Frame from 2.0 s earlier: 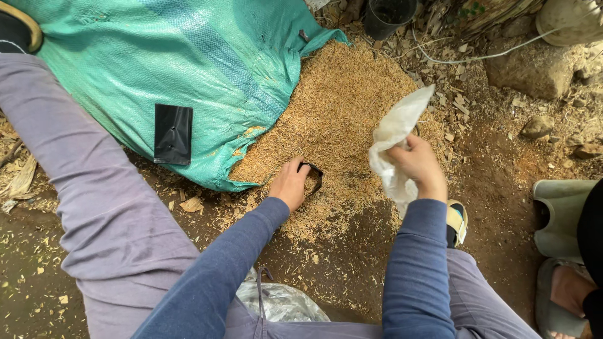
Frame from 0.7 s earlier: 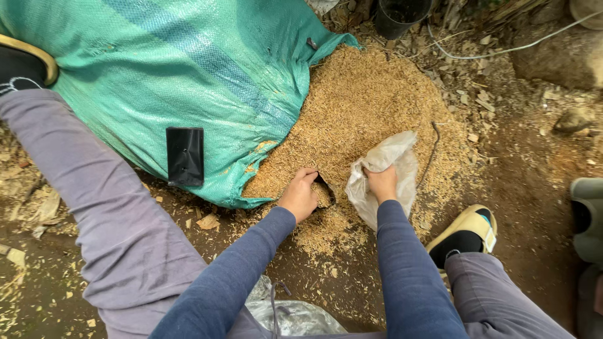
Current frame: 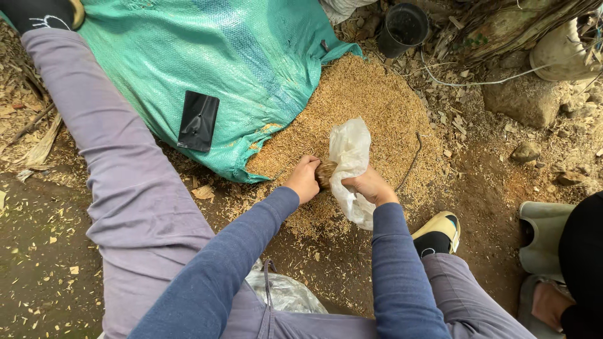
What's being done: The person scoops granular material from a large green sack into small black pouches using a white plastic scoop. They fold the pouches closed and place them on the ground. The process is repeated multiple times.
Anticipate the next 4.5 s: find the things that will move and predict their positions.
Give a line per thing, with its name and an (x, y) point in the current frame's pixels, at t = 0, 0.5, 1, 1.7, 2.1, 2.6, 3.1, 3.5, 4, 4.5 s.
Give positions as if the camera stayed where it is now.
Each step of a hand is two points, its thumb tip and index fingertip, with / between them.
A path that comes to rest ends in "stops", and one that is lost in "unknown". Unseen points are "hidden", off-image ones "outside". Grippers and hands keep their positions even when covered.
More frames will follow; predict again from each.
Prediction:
small open black plastic pouch: (323, 175) (318, 177) (306, 177) (297, 179) (300, 176) (315, 169) (314, 142) (331, 113) (344, 112) (341, 105)
thin white plastic bag: (351, 169) (360, 154) (376, 191) (353, 184) (353, 185) (348, 169) (358, 180) (364, 200) stops
left hand: (314, 179)/(322, 159) (307, 184)/(312, 161) (296, 175)/(298, 157) (288, 176)/(290, 159) (291, 177)/(293, 155) (305, 171)/(308, 151) (306, 141)/(309, 120) (326, 104)/(324, 84) (330, 93)/(332, 70) (326, 128)/(327, 76)
right hand: (339, 180)/(337, 169) (345, 169)/(344, 153) (340, 183)/(357, 159) (317, 174)/(330, 152) (328, 176)/(330, 157) (336, 161)/(333, 152) (351, 162)/(353, 146) (354, 137)/(358, 108) (361, 122)/(369, 117) (362, 116)/(369, 114)

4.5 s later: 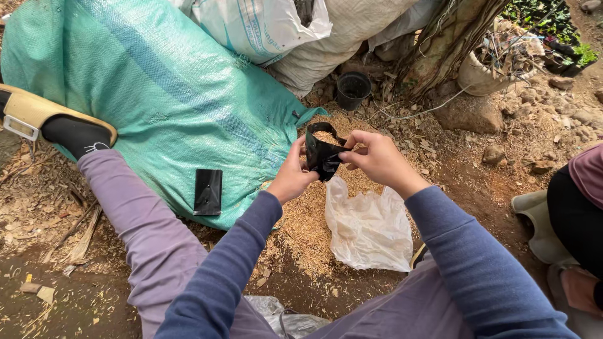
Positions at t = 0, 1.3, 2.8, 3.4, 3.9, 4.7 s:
small open black plastic pouch: (324, 153) (318, 137) (333, 167) (344, 171) (337, 174) (330, 158)
left hand: (317, 175)/(308, 134) (313, 162)/(301, 123) (326, 190)/(317, 147) (327, 182)/(315, 156) (310, 171)/(327, 170) (328, 186)/(323, 150)
right hand: (343, 156)/(349, 154) (330, 164)/(337, 165) (350, 148)/(356, 153) (356, 143)/(360, 148) (352, 161)/(349, 156) (347, 149)/(350, 149)

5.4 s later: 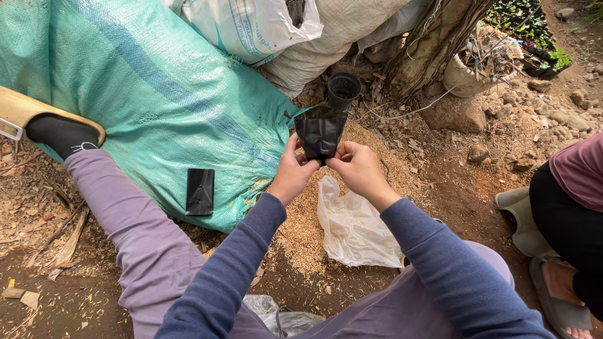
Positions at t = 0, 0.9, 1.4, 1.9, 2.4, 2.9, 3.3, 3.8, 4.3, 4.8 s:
small open black plastic pouch: (320, 135) (323, 152) (339, 172) (334, 169) (331, 161) (330, 145) (327, 142) (324, 143) (328, 160) (324, 178)
left hand: (319, 163)/(306, 129) (311, 179)/(306, 132) (308, 177)/(307, 159) (310, 177)/(327, 169) (319, 182)/(314, 148) (317, 167)/(304, 136) (318, 167)/(303, 135) (316, 168)/(302, 135) (312, 182)/(308, 147) (299, 167)/(321, 168)
right hand: (329, 161)/(335, 162) (344, 143)/(334, 143) (352, 149)/(342, 158) (340, 151)/(342, 142) (349, 169)/(358, 159) (342, 163)/(362, 133) (336, 168)/(344, 170) (337, 164)/(342, 165) (352, 157)/(343, 156) (340, 166)/(335, 163)

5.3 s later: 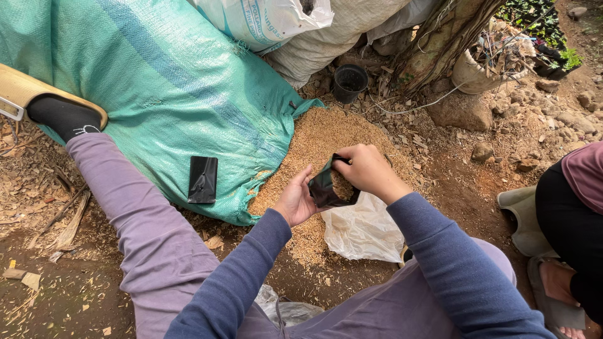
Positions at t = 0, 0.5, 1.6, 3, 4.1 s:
small open black plastic pouch: (333, 185) (329, 186) (323, 182) (332, 156) (334, 175)
left hand: (307, 166)/(326, 173) (311, 171)/(323, 173) (305, 166)/(328, 171) (311, 164)/(323, 141) (296, 155)/(331, 159)
right hand: (336, 162)/(335, 156) (339, 170)/(337, 161) (338, 167)/(341, 163) (344, 149)/(342, 141) (343, 156)/(337, 153)

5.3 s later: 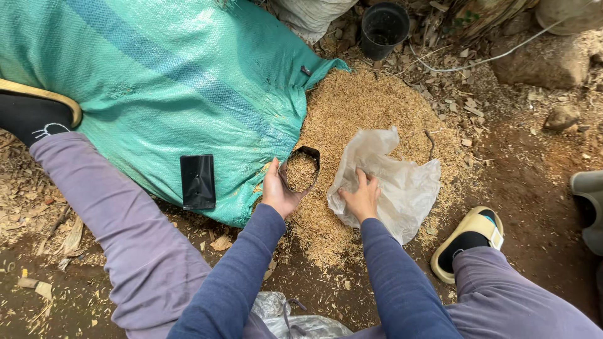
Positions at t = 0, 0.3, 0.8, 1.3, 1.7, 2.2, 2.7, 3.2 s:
small open black plastic pouch: (301, 171) (296, 169) (291, 177) (322, 173) (336, 164) (309, 152) (323, 143) (346, 152)
thin white plastic bag: (384, 186) (376, 183) (380, 187) (382, 159) (378, 141) (382, 159) (363, 220) (363, 220)
left hand: (275, 158)/(289, 157) (271, 162)/(284, 161) (267, 167)/(284, 166) (298, 159)/(313, 160) (313, 150)/(331, 147) (298, 148)/(315, 139) (298, 137)/(307, 124) (312, 141)/(335, 134)
right hand: (338, 187)/(357, 161) (331, 188)/(346, 162) (345, 187)/(352, 163) (360, 164)/(363, 142) (361, 167)/(362, 138) (380, 172)/(374, 153) (344, 136)/(344, 138) (370, 146)/(364, 144)

